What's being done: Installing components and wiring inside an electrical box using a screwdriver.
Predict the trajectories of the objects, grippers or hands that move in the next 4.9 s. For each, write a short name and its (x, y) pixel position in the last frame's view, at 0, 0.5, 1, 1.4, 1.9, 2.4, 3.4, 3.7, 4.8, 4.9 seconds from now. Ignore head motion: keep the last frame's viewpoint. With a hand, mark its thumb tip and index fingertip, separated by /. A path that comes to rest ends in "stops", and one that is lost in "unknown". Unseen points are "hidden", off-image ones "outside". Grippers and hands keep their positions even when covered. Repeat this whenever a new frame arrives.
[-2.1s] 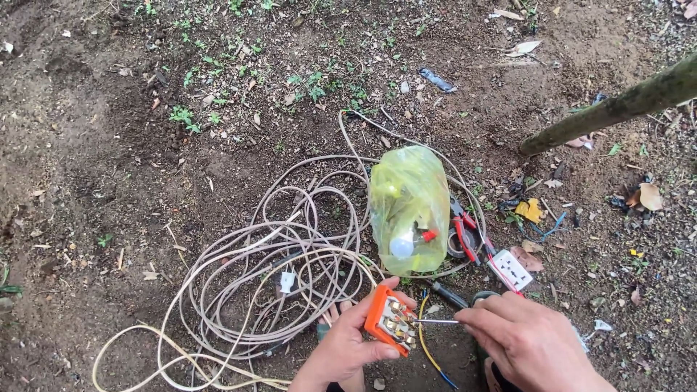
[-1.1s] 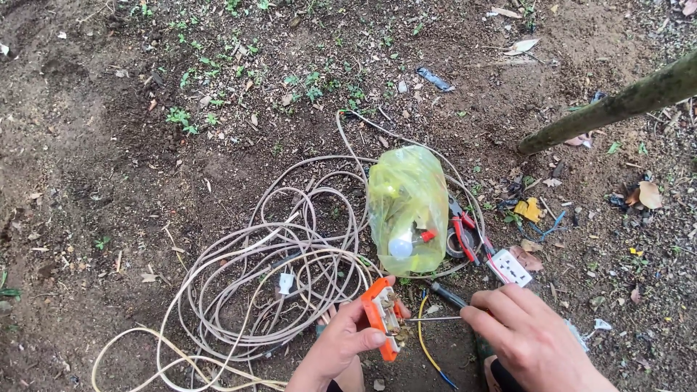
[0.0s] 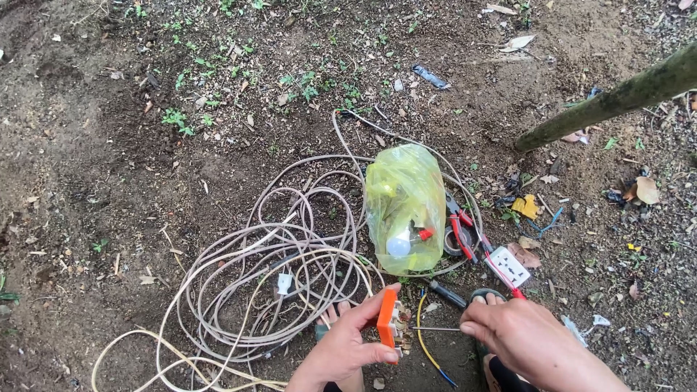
orange electrical socket box: (392, 324) (379, 313) (373, 317) (388, 328) (388, 329) (388, 324) (363, 312) (358, 310) (373, 322) (374, 322)
yellow-handled screwdriver: (455, 330) (463, 309) (445, 313) (453, 347) (449, 352) (440, 312) (421, 323) (400, 331) (406, 340) (406, 340)
left hand: (396, 362)/(398, 290) (388, 347)/(385, 281) (358, 329)/(383, 280) (384, 361)/(394, 287) (394, 367)/(398, 292) (396, 362)/(392, 292) (353, 312)/(383, 275) (326, 289)/(379, 273) (349, 317)/(383, 296) (352, 320)/(381, 304)
right hand: (466, 328)/(474, 329) (474, 309)/(480, 309) (454, 315)/(454, 309) (427, 341)/(421, 323) (421, 339)/(414, 331) (433, 338)/(428, 310) (433, 327)/(435, 326) (425, 343)/(404, 319) (445, 351)/(413, 334) (446, 352)/(413, 334)

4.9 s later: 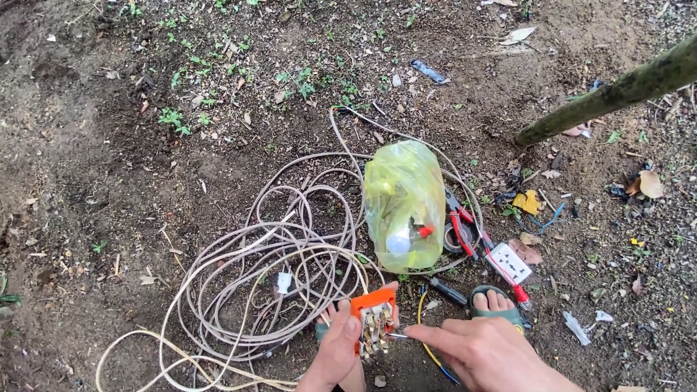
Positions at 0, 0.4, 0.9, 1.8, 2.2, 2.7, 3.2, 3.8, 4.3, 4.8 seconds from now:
orange electrical socket box: (375, 319) (381, 313) (380, 308) (386, 305) (383, 301) (377, 297) (381, 293) (377, 292) (374, 302) (378, 297)
yellow-handled screwdriver: (407, 336) (407, 337) (412, 337) (419, 338) (407, 320) (413, 321) (419, 324) (411, 316) (417, 313) (418, 314)
left hand: (352, 318)/(382, 301) (371, 326)/(398, 295) (371, 322)/(397, 292) (393, 317)/(402, 280) (372, 291)/(398, 299) (365, 290)/(395, 289) (381, 304)/(389, 270) (370, 292)/(383, 269) (358, 281)/(385, 273) (367, 289)/(386, 268)
right hand: (448, 348)/(414, 331) (449, 354)/(413, 332) (432, 346)/(410, 333) (424, 343)/(405, 352) (442, 337)/(417, 316) (444, 340)/(421, 317) (432, 331)/(419, 324) (434, 332)/(420, 304) (446, 326)/(426, 303) (436, 317)/(428, 307)

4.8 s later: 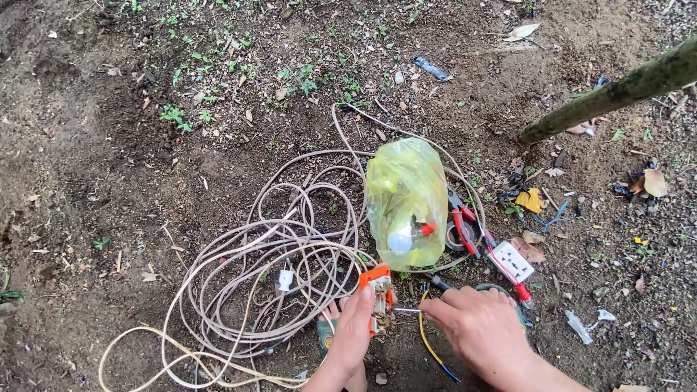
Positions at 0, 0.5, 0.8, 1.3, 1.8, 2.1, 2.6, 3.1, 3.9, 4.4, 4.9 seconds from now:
orange electrical socket box: (378, 294) (386, 293) (390, 297) (390, 318) (380, 297) (369, 293) (375, 288) (379, 284) (384, 284) stops
yellow-handled screwdriver: (418, 311) (420, 316) (420, 321) (418, 335) (429, 337) (422, 308) (418, 317) (415, 317) (410, 317) (407, 320) (407, 323)
left hand: (367, 286)/(387, 265) (383, 299)/(397, 269) (387, 304)/(403, 284) (378, 294)/(404, 308) (360, 284)/(390, 262) (349, 283)/(373, 254) (367, 293)/(378, 256) (375, 291)/(382, 259) (380, 290)/(385, 265) (378, 291)/(380, 271) (381, 292)/(379, 268)
right hand: (436, 314)/(429, 304) (445, 322)/(432, 307) (442, 323)/(432, 313) (419, 341)/(417, 353) (415, 317)/(408, 322) (423, 315)/(412, 321) (434, 324)/(421, 314) (447, 330)/(424, 309) (437, 332)/(422, 318) (417, 325)/(416, 325) (413, 331)/(409, 332)

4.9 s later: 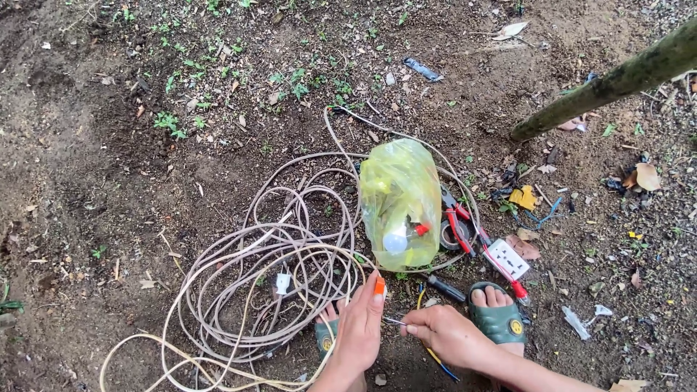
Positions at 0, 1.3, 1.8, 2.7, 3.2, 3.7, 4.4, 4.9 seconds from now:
orange electrical socket box: (380, 289) (381, 291) (388, 293) (378, 285) (368, 288) stops
yellow-handled screwdriver: (404, 323) (422, 324) (419, 333) (410, 328) (417, 324) (409, 310) (412, 317) (417, 321)
left hand: (376, 293)/(375, 269) (375, 290)/(386, 263) (385, 306)/(391, 265) (372, 292)/(383, 263) (358, 285)/(374, 260) (361, 283)/(369, 263) stops
right hand: (409, 331)/(406, 333) (429, 324)/(422, 331) (424, 337)/(414, 350) (416, 334)/(425, 348) (427, 329)/(422, 333) (440, 324)/(416, 304) (431, 326)/(427, 319) (426, 326)/(430, 328)

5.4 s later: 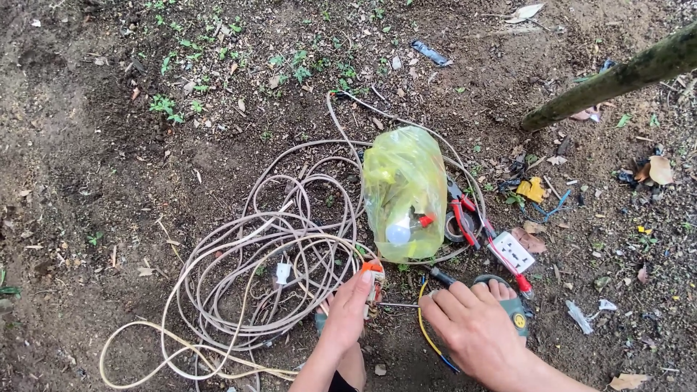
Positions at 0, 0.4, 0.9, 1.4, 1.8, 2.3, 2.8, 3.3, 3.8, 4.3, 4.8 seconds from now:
orange electrical socket box: (374, 280) (375, 270) (382, 275) (393, 286) (389, 296) (388, 304) (392, 307) (396, 301) (406, 307) (406, 330) (405, 349)
yellow-handled screwdriver: (416, 306) (417, 307) (419, 309) (422, 313) (426, 312) (424, 314) (429, 318) (429, 316) (428, 325) (431, 333) (431, 342)
left hand: (366, 273)/(377, 260) (376, 275)/(375, 251) (386, 280)/(377, 254) (399, 291)/(390, 262) (381, 280)/(403, 273) (379, 277)/(407, 280) (385, 282)/(410, 287) (390, 282)/(410, 278) (404, 302)/(412, 297) (409, 311)/(423, 328) (414, 322)/(417, 357)
right hand: (437, 324)/(426, 298) (443, 312)/(428, 300) (444, 314)/(432, 301) (442, 314)/(446, 316) (445, 314)/(440, 309) (442, 314)/(439, 310) (445, 316)/(455, 323) (449, 317)/(451, 317) (446, 324)/(457, 330) (444, 331)/(440, 334) (443, 340)/(441, 343)

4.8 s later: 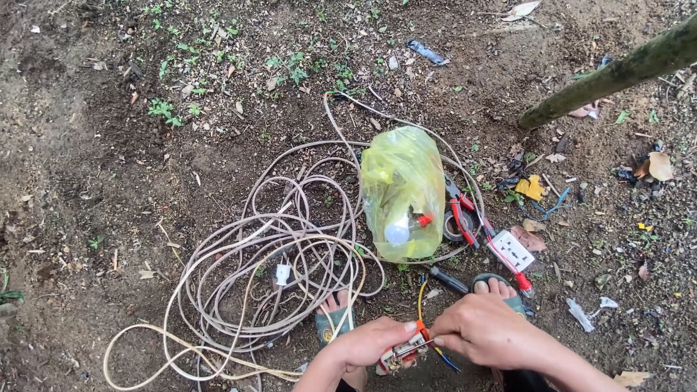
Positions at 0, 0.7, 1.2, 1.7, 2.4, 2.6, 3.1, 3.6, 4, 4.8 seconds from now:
orange electrical socket box: (404, 350) (395, 331) (372, 289) (339, 274) (368, 302) (372, 303) (374, 307) (376, 311) (377, 305) (377, 290)
yellow-handled screwdriver: (429, 342) (423, 310) (417, 296) (407, 312) (434, 303) (444, 300) (425, 320) (420, 328) (431, 320) (445, 321)
left hand: (413, 323)/(416, 357) (392, 296)/(418, 318) (348, 266)/(386, 251) (310, 274)/(331, 234) (349, 282)/(380, 254) (354, 282)/(384, 256) (356, 276)/(395, 263) (361, 279)/(401, 270) (358, 280)/(390, 261) (368, 294)/(379, 253)
right hand: (442, 340)/(439, 343) (429, 311)/(437, 330) (409, 299)/(393, 296) (399, 327)/(403, 334) (458, 296)/(452, 286) (458, 305)/(450, 297) (444, 327)/(431, 314) (443, 335)/(428, 322) (453, 324)/(439, 312) (459, 335)/(446, 323)

